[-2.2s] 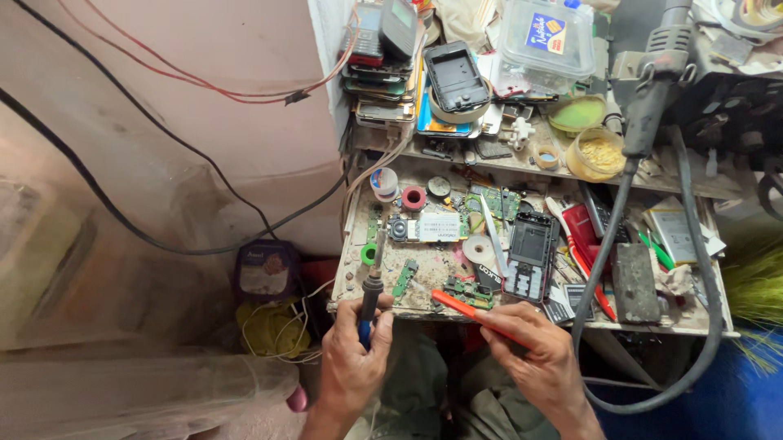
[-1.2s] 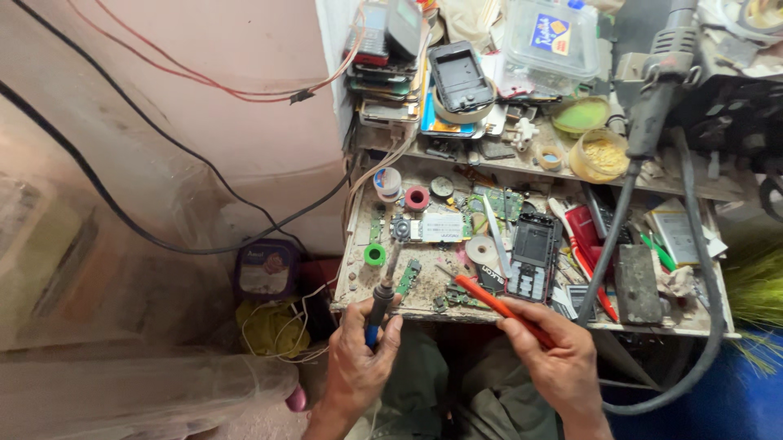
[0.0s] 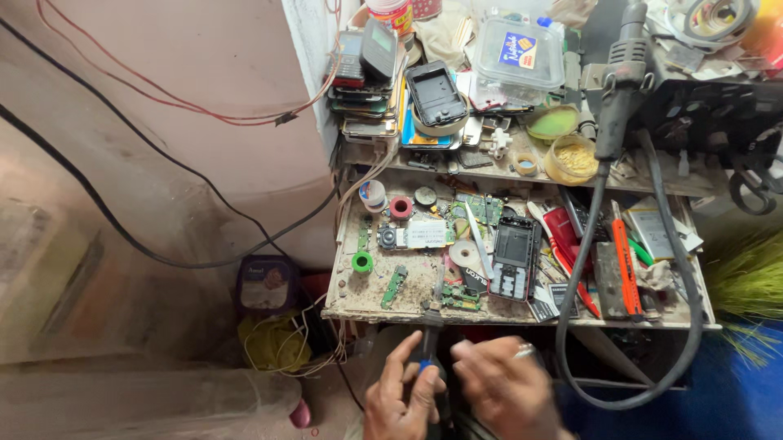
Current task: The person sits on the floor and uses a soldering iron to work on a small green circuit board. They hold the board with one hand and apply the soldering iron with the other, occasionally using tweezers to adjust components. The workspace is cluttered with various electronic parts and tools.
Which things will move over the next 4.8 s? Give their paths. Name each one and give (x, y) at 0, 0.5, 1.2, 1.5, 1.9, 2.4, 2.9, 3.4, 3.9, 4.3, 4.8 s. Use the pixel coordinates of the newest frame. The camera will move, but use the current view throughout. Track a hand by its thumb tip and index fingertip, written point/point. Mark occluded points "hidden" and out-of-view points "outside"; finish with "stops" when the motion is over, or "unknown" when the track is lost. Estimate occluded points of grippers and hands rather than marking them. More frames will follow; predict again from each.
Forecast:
blue-handled soldering iron: (429, 340) (493, 335) (460, 333) (439, 328) (433, 329) (462, 371) (546, 371) (539, 362) (498, 370) (485, 393) (452, 330)
green solder wire spool: (362, 262) (362, 262) (360, 288) stops
left hand: (433, 372)/(414, 333) (390, 299)/(358, 267) (369, 295)/(353, 274) (367, 298)/(355, 274) stops
right hand: (469, 358)/(468, 340) (478, 351)/(486, 333) (446, 330)/(452, 311) (419, 323)/(426, 303) (413, 324)/(419, 303) (453, 368)/(459, 350) (543, 359)/(530, 353) (544, 347)/(526, 352) (484, 362)/(489, 341) (480, 384)/(478, 365) (433, 324)/(439, 304)

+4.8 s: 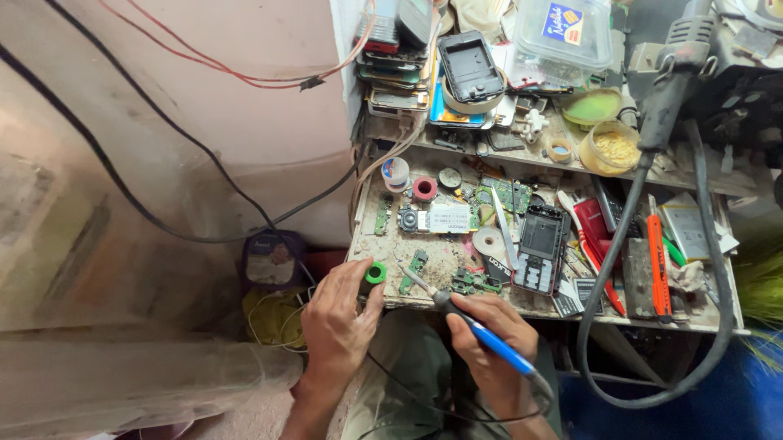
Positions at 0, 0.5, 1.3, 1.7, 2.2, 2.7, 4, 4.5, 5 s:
blue-handled soldering iron: (471, 324) (454, 323) (454, 323) (463, 321) (457, 316) (457, 314) (495, 330) stops
left hand: (378, 286)/(368, 259) (380, 286)/(370, 257) (379, 285)/(369, 258) (380, 286)/(369, 259) (379, 286)/(369, 259) (379, 286)/(369, 259) (417, 309)/(406, 288) stops
right hand: (451, 317)/(459, 295) (434, 315)/(441, 291) (434, 314)/(441, 293) (444, 313)/(449, 291) (437, 306)/(443, 285) (436, 305)/(443, 283) (476, 326)/(479, 303) stops

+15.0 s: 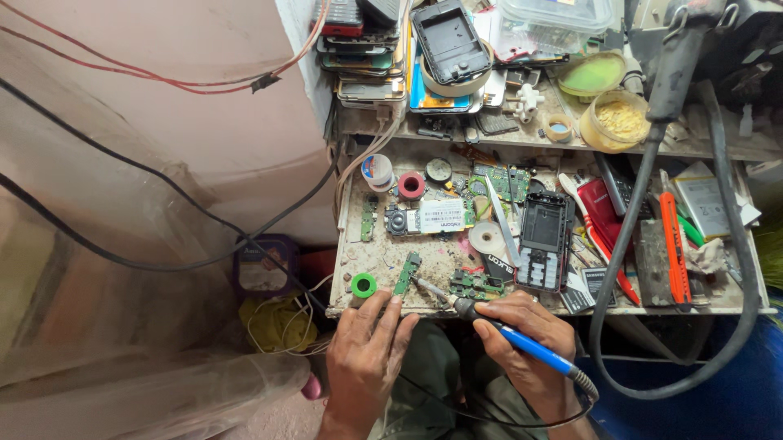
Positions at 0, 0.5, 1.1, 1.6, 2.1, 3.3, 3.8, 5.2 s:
left hand: (410, 319)/(395, 299) (410, 319)/(395, 299) (409, 319)/(394, 299) (410, 319)/(395, 299) (411, 318)/(394, 300) (410, 320)/(395, 300) (410, 320)/(394, 300) (417, 303)/(383, 271)
right hand: (478, 325)/(483, 305) (478, 323)/(482, 304) (477, 322)/(483, 305) (481, 320)/(484, 303) (485, 321)/(488, 304) (481, 320)/(485, 301) (482, 320)/(486, 303) (495, 312)/(494, 298)

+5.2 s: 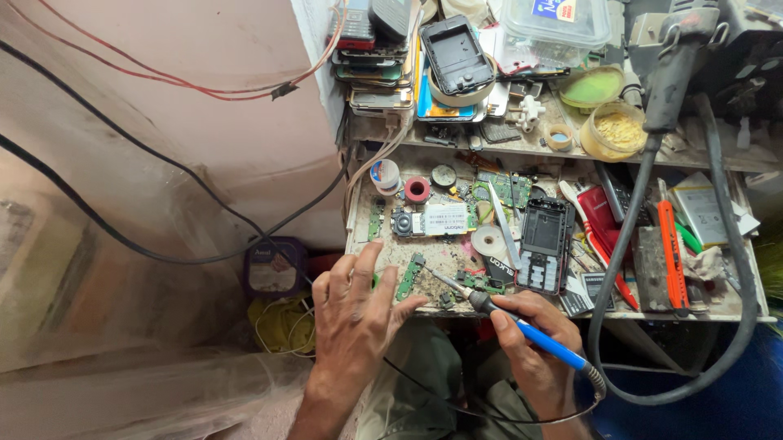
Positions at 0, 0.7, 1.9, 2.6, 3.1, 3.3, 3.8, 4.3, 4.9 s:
blue-handled soldering iron: (513, 324) (513, 324) (496, 330) stops
left hand: (422, 302)/(391, 270) (395, 280)/(387, 275) (411, 316)/(400, 297) stops
right hand: (497, 313)/(497, 300) (497, 316)/(497, 301) (478, 326)/(482, 307) (476, 326)/(481, 305) (478, 324)/(482, 304) stops

